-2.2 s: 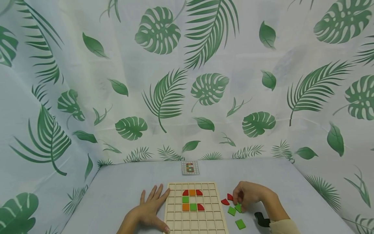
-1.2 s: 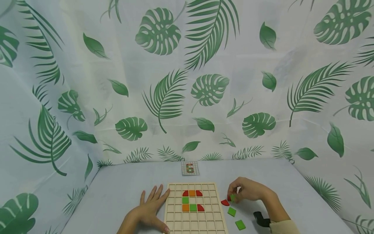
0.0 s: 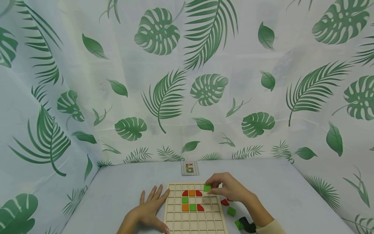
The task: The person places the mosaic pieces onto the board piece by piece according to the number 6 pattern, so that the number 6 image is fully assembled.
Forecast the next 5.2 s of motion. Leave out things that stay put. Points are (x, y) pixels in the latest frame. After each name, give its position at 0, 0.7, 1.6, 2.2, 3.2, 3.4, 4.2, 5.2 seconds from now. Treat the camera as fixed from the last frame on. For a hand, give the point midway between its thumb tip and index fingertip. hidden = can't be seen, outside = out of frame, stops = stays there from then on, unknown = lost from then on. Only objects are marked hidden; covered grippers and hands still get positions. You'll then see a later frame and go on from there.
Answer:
green square mosaic tile: (207, 188) (192, 195) (187, 208) (185, 216) stops
right hand: (212, 189) (198, 195) (192, 210) (191, 216) (191, 218) (191, 218) (206, 198) (243, 221)

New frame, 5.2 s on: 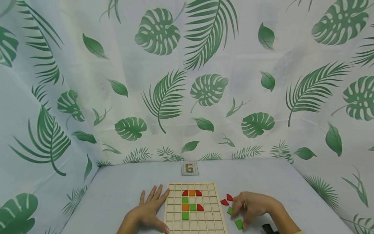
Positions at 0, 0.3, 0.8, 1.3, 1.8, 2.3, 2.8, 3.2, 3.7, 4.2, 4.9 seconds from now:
green square mosaic tile: (239, 224) (239, 224) (239, 224) (239, 224) (232, 215) (225, 197) (217, 193) (207, 194) (205, 197) (201, 200) (199, 204)
right hand: (243, 221) (243, 222) (245, 222) (246, 222) (241, 213) (228, 194) (222, 193) (213, 194) (210, 196) (207, 200) (207, 204)

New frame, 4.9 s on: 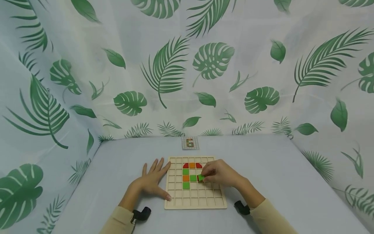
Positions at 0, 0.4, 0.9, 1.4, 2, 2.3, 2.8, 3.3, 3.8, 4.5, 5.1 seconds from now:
green square mosaic tile: (200, 178) (202, 181) (201, 186) stops
right hand: (208, 179) (208, 182) (208, 186) (208, 187) (207, 187) (209, 180) (217, 168) (225, 167) (231, 168) stops

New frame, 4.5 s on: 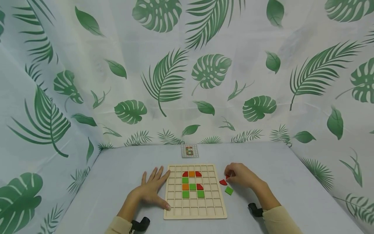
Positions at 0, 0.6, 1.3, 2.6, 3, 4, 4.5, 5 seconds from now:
red quarter-circle mosaic tile: (228, 177) (228, 174) (213, 173) (192, 187) (191, 192) (187, 202) stops
right hand: (232, 178) (230, 176) (215, 174) (197, 186) (195, 189) (189, 199) (189, 201) (190, 203)

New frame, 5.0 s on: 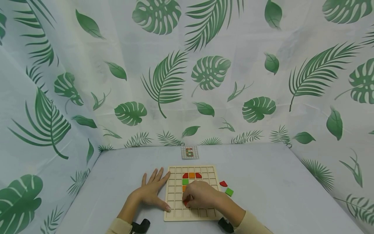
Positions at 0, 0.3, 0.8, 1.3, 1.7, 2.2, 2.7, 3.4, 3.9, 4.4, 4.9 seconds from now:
green square mosaic tile: (230, 192) (230, 192) (230, 192) (230, 192) (230, 192) (230, 192) (230, 192) (230, 192) (229, 192) (231, 191) (227, 183)
right hand: (190, 204) (191, 204) (194, 202) (202, 184) (209, 177) (219, 177) (227, 182) (233, 191) (234, 193) (236, 191) (232, 183)

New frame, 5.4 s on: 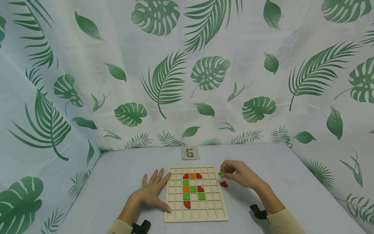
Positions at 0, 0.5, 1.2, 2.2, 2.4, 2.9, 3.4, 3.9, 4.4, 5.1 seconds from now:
green square mosaic tile: (221, 174) (216, 177) (208, 181) (197, 193) (196, 196) (195, 201) (195, 202) stops
right hand: (227, 174) (220, 175) (214, 180) (202, 192) (201, 195) (199, 199) (200, 201) (200, 203) (200, 204) (202, 196)

